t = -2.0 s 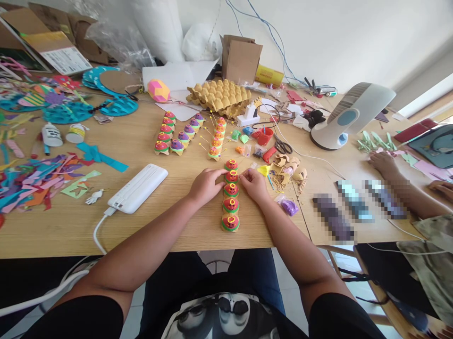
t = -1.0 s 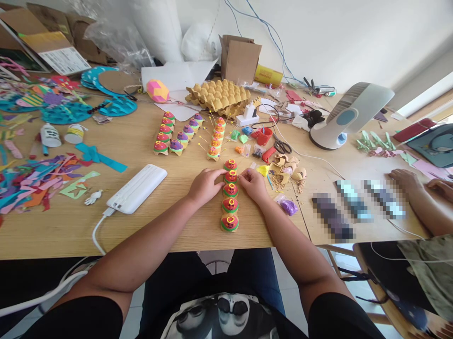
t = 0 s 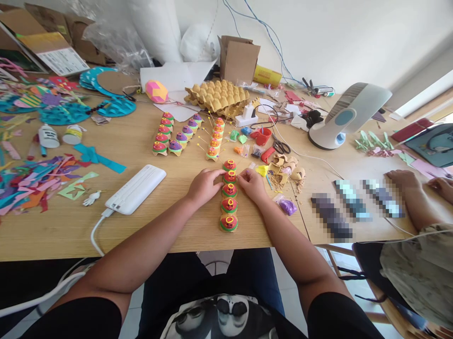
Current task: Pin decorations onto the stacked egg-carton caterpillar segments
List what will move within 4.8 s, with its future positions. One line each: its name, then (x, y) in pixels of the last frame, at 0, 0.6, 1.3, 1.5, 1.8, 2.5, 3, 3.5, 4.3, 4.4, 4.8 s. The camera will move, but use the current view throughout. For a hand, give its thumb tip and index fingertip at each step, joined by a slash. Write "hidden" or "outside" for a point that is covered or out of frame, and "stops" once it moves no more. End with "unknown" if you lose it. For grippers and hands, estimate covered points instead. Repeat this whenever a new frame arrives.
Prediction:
left hand: (222, 183)/(226, 171) (222, 183)/(226, 171) (222, 183)/(226, 172) (222, 183)/(226, 172) (222, 183)/(226, 172) (222, 183)/(226, 172) (222, 183)/(226, 172) (222, 183)/(226, 172) (222, 183)/(227, 172) (222, 183)/(227, 172) (214, 179)/(218, 170)
right hand: (237, 177)/(240, 180) (237, 177)/(240, 180) (237, 177)/(240, 180) (237, 177)/(240, 180) (236, 177)/(240, 180) (236, 177)/(240, 180) (236, 177)/(239, 180) (238, 176)/(239, 179) (242, 182)/(239, 174) (244, 182)/(242, 173) (250, 180)/(252, 168)

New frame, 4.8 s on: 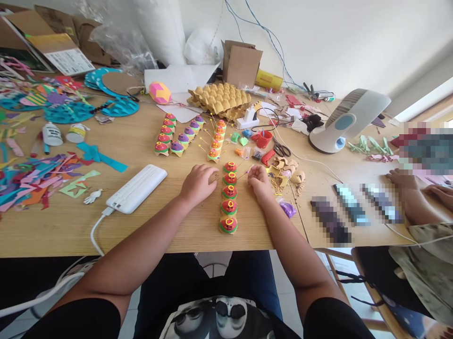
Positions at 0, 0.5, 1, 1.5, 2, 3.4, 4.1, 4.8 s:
small bag of purple clay: (287, 208) (287, 208) (287, 208) (287, 208) (287, 208) (287, 208) (283, 202) (279, 196)
thin wooden stick: hidden (213, 180) (213, 180) (211, 181) (213, 175) (236, 187) (215, 168) (216, 168)
left hand: (214, 180)/(219, 172) (210, 182)/(207, 180) (206, 179)/(205, 183) (205, 180)/(203, 183) (209, 174)/(208, 175) (227, 186)/(231, 186) (214, 170)/(215, 171) (218, 172)/(220, 168)
right hand: (250, 182)/(252, 171) (255, 181)/(258, 168) (255, 180)/(257, 167) (252, 180)/(254, 169) (252, 173)/(250, 168) (237, 183)/(241, 192) (262, 188)/(261, 188) (268, 195)/(273, 182)

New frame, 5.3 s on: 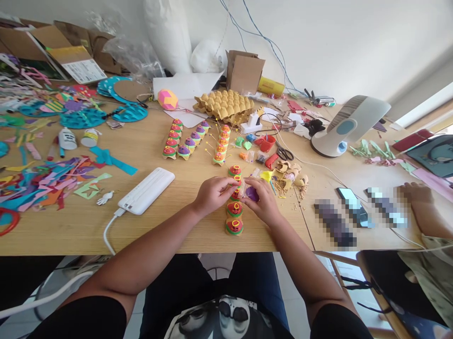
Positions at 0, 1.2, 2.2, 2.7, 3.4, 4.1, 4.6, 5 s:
left hand: (235, 187)/(238, 184) (244, 203)/(241, 204) (239, 199)/(233, 204) (234, 192)/(231, 199) (238, 190)/(241, 186) (243, 194)/(242, 192) (244, 195)/(242, 194) (242, 196)/(241, 198)
right hand: (240, 199)/(242, 181) (237, 206)/(244, 204) (241, 199)/(241, 203) (242, 202)/(242, 205) (245, 194)/(246, 186) (246, 197)/(246, 193) (246, 196)/(248, 194) (249, 199)/(249, 188)

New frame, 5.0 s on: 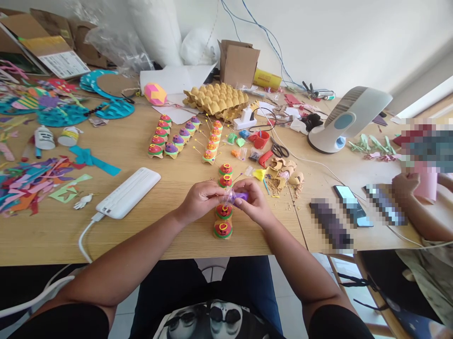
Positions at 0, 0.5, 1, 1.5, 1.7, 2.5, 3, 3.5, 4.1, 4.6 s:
small bag of purple clay: (236, 197) (238, 202) (238, 200) (244, 199) (243, 201) (253, 195) (258, 191) hidden hidden hidden
thin wooden stick: hidden hidden hidden hidden hidden (229, 195) (227, 192) (224, 186) (228, 187) (228, 188)
left hand: (230, 197)/(229, 199) (231, 200)/(232, 199) (230, 196)/(230, 198) (224, 185)/(225, 184) (225, 186)/(225, 186) (232, 197)/(232, 199) (232, 198)/(231, 195) (227, 190)/(228, 188) stops
right hand: (236, 200)/(238, 188) (233, 205)/(233, 193) (233, 201)/(235, 193) (241, 192)/(240, 194) (241, 193)/(239, 197) (227, 202)/(228, 194) (231, 202)/(228, 202) (232, 196)/(234, 203) (236, 191)/(242, 190) (242, 186)/(245, 203)

